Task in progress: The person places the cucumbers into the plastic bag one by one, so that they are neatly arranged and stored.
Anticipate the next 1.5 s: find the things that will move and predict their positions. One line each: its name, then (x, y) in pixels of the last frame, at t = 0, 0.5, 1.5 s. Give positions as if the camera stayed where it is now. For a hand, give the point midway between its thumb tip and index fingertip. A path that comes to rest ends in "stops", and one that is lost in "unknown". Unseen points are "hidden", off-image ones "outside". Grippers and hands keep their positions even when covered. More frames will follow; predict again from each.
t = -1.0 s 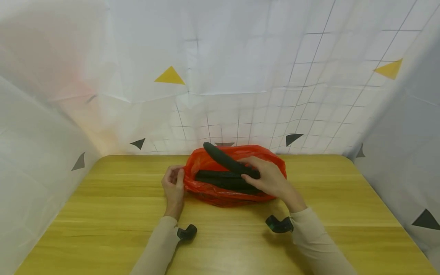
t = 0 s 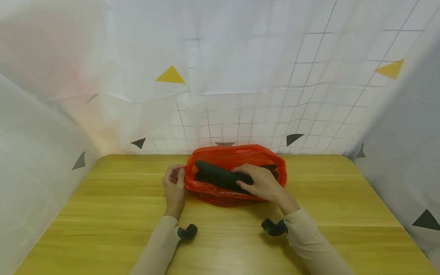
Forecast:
dark green cucumber: (224, 175) (224, 180) (227, 185)

